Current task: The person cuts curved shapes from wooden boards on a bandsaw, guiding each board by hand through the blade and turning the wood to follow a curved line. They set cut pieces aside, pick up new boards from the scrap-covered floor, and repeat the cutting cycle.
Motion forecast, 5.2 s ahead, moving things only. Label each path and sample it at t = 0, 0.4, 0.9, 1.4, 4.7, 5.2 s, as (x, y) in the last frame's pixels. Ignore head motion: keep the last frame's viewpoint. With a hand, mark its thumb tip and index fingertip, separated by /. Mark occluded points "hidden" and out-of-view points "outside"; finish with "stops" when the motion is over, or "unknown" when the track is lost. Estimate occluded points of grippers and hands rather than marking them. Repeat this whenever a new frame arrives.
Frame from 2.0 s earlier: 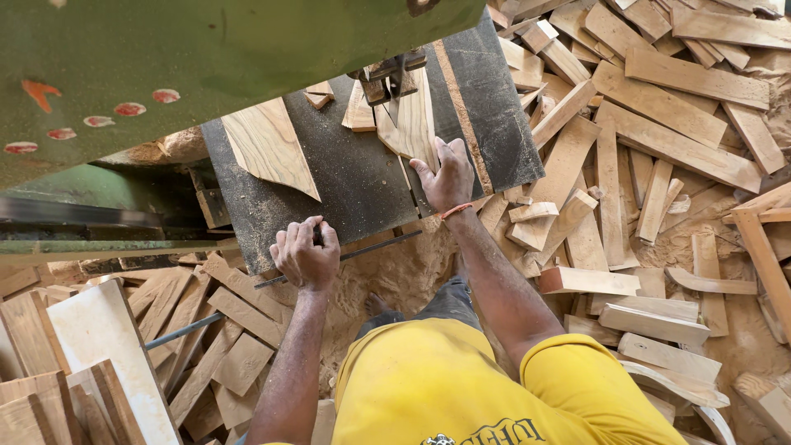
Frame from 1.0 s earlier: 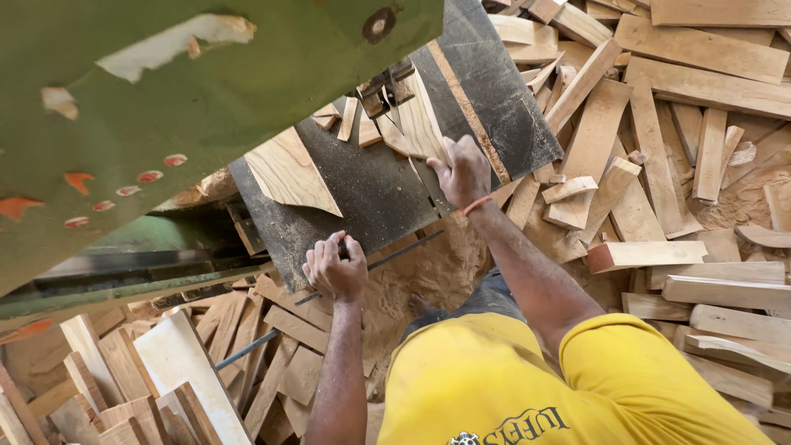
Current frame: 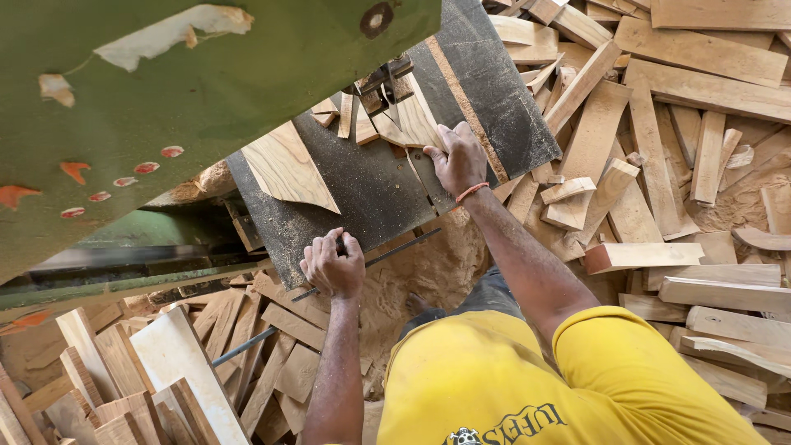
left hand: (344, 235)/(340, 231) (344, 237)/(341, 232) (342, 237)/(340, 233) (346, 254)/(343, 249) unknown
right hand: (425, 151)/(443, 124) (429, 150)/(441, 124) (423, 142)/(432, 118) (424, 161)/(437, 132) outside outside

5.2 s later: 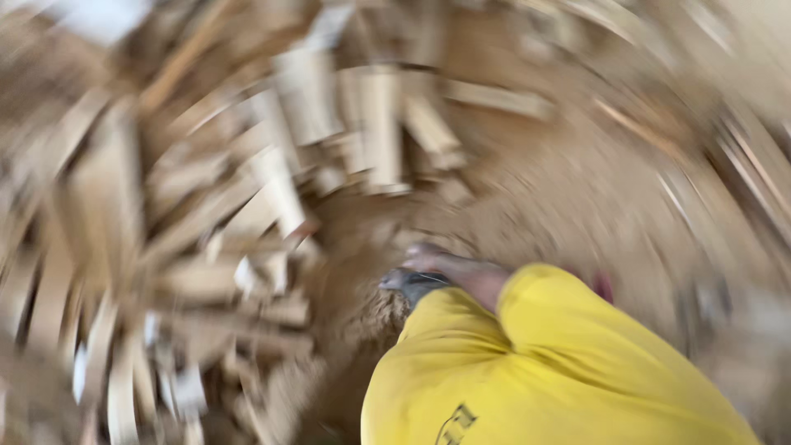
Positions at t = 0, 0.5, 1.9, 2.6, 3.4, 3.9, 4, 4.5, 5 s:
wide pointed wooden board with dark grain: outside outside (194, 418) (211, 411) (205, 416) (208, 418) (208, 418) (209, 422) (209, 426)
right hand: (392, 269)/(398, 262) (370, 316)/(371, 303) (150, 422)/(147, 412) (179, 419)/(157, 423) (156, 430)/(134, 440) (159, 435)/(136, 444) (158, 437)/outside (157, 442)/outside outside

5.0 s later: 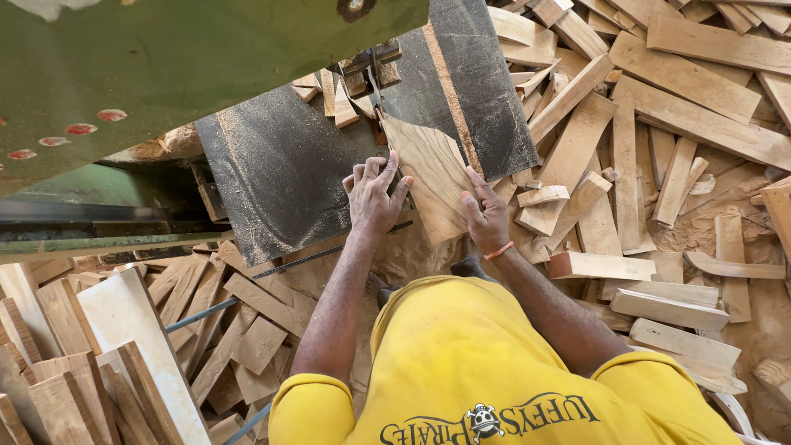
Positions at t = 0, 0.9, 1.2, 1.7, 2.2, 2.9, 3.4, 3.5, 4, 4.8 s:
wide pointed wooden board with dark grain: (433, 177) (436, 165) (434, 161) (434, 154) (430, 144) (429, 132) (426, 125) (426, 124) (419, 118) (415, 107)
left hand: (412, 180)/(392, 154) (414, 169)/(394, 144) (415, 167)/(395, 143) (415, 170)/(395, 143) (416, 172)/(396, 143) (418, 168)/(398, 141) (418, 167)/(399, 142) (418, 167)/(399, 142) (414, 169)/(397, 144) (406, 164)/(395, 145)
right hand: (465, 194)/(470, 169) (439, 235)/(474, 174) (427, 233)/(456, 178) (424, 226)/(454, 170) (423, 219)/(450, 160) (420, 207)/(446, 147) (418, 198)/(444, 136) (417, 198)/(443, 135) (411, 189)/(438, 130) (402, 176)/(430, 118)

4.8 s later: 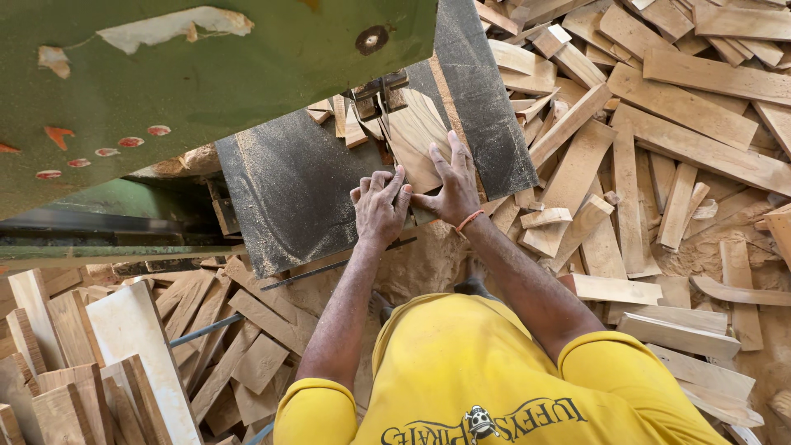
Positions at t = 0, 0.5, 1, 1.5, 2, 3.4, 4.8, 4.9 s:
wide pointed wooden board with dark grain: (419, 135) (414, 129) (410, 124) (409, 120) (409, 115) (410, 106) (425, 100) (416, 105)
left hand: (410, 188)/(400, 170) (408, 187)/(398, 169) (404, 184)/(393, 166) (380, 191)/(377, 178) (350, 218)/(341, 209) (356, 216)/(348, 211) (368, 209)/(359, 204) (366, 213)/(356, 206)
right hand: (406, 199)/(433, 145) (404, 191)/(428, 139) (398, 187)/(422, 132) (388, 183)/(422, 129) (384, 173)/(422, 121) (419, 148)/(428, 111) (402, 85)/(407, 89) (403, 87)/(404, 89)

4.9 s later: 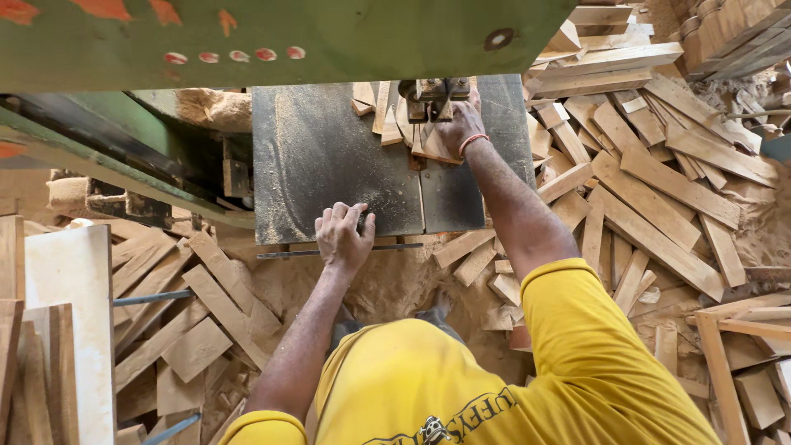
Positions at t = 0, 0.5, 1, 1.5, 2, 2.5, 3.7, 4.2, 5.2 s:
wide pointed wooden board with dark grain: (439, 131) (446, 126) (466, 133) (468, 130) (464, 132) (463, 136) (460, 138) (458, 142) (478, 130)
left hand: (369, 215)/(361, 206) (366, 207)/(359, 204) (375, 205)/(367, 203) (378, 201)/(371, 198) (374, 202)/(367, 199) stops
right hand: (432, 112)/(432, 115) (439, 113)/(441, 103) (457, 114)/(458, 102) (449, 113)/(452, 106) (446, 116)/(450, 103) (447, 120)/(467, 125) (454, 124)/(459, 109) (463, 123)/(462, 112) (483, 157)/(472, 104)

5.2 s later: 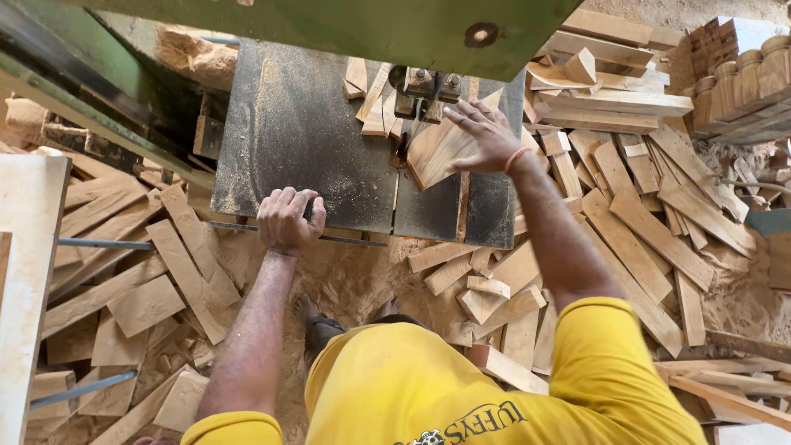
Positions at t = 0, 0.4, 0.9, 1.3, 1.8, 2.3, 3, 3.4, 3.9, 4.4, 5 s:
wide pointed wooden board with dark grain: (447, 140) (450, 143) (447, 147) (448, 151) (448, 156) (447, 159) (444, 161) (445, 162) (442, 161) (441, 164) (447, 166)
right hand: (448, 168)/(447, 111) (457, 181)/(446, 122) (450, 180)/(445, 124) (446, 185)/(450, 130) (441, 190)/(451, 136) (434, 192)/(455, 138) (427, 194)/(458, 147) (425, 193)/(459, 149) (418, 187)/(459, 153) (432, 199)/(460, 158) (443, 211)/(468, 162)

